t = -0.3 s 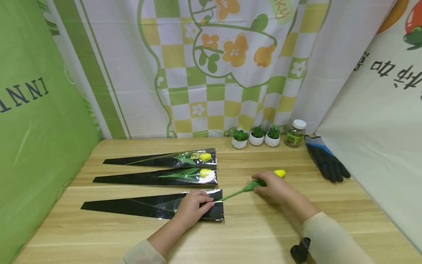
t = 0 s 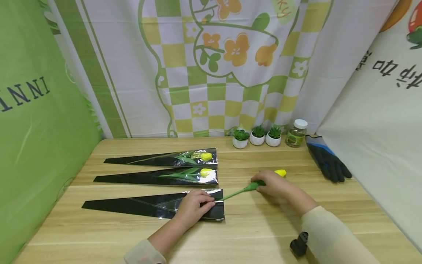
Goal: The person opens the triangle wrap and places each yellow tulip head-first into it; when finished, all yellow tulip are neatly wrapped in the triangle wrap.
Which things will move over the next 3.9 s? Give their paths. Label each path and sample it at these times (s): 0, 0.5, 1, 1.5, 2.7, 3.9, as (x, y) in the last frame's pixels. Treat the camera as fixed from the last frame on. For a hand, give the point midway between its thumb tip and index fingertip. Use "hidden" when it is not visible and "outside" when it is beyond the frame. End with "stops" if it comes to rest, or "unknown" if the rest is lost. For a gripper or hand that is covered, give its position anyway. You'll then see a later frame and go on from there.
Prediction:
yellow tulip with green stem: (255, 185) (253, 192) (242, 199) (237, 200) (227, 204) (203, 204)
right hand: (255, 184) (252, 192) (239, 200) (237, 200) (257, 198) (227, 201)

